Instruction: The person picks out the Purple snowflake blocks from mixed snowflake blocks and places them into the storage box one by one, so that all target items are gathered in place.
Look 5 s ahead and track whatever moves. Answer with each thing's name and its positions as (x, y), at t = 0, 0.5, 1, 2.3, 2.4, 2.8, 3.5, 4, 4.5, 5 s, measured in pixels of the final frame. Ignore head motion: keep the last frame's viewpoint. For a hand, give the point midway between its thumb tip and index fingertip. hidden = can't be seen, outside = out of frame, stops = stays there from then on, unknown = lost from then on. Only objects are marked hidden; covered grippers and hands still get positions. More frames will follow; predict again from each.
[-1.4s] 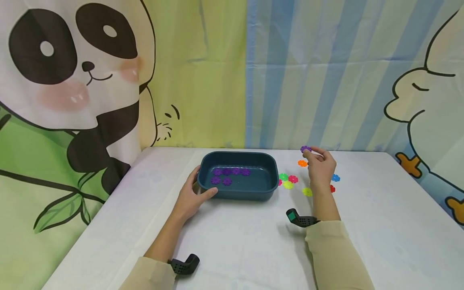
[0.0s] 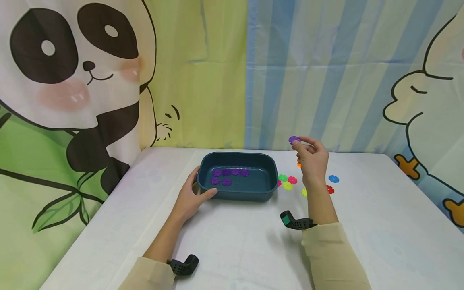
purple snowflake block: (294, 140) (285, 141) (278, 143) (266, 147) (264, 147) (260, 150) (250, 156) (249, 159) (241, 167) (237, 174)
right hand: (297, 138) (286, 139) (280, 140) (266, 146) (265, 146) (260, 148) (250, 154) (248, 157) (240, 166) (237, 174)

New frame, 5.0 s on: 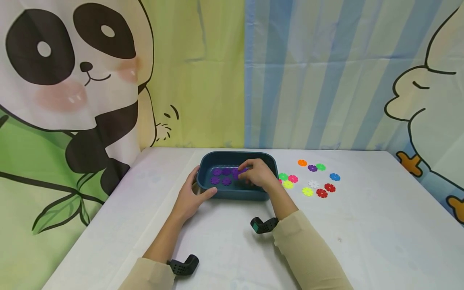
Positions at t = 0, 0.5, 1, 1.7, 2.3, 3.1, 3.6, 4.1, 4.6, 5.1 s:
right hand: (237, 174) (237, 179) (236, 180) (239, 166) (244, 157) (254, 148) (261, 143) (267, 140) (277, 135) (286, 132)

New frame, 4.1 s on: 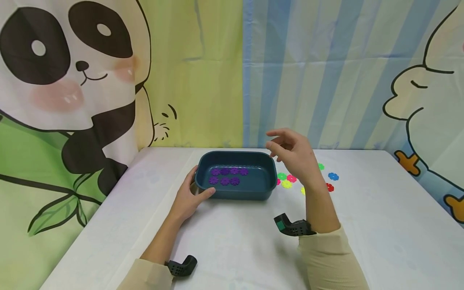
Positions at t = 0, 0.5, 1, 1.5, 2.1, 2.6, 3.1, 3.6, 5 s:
right hand: (265, 140) (276, 134) (284, 132) (302, 131) (314, 140) (316, 158) (313, 167) stops

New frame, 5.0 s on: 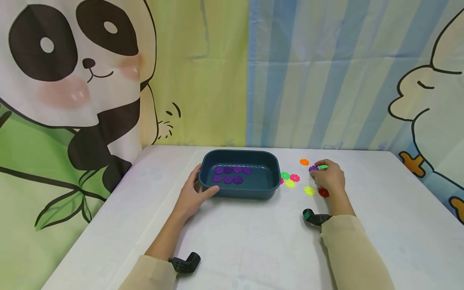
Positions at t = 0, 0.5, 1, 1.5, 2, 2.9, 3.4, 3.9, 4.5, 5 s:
purple snowflake block: (313, 168) (314, 167) (325, 160) (327, 152) (328, 143) (324, 135) (313, 136) (293, 143) (275, 146) (258, 152)
right hand: (314, 169) (315, 166) (326, 158) (328, 149) (329, 139) (325, 132) (314, 134) (293, 141) (275, 144) (257, 151)

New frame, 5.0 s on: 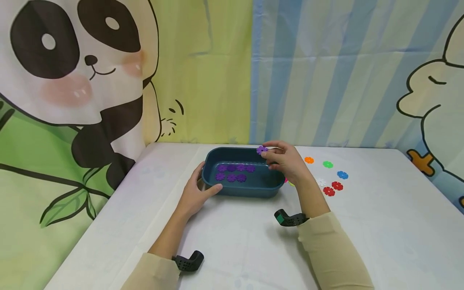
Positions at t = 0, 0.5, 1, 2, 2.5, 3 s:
purple snowflake block: (262, 151) (249, 164) (250, 171) (251, 177) stops
right hand: (261, 149) (247, 162) (248, 172) (247, 173) (247, 170) (250, 167)

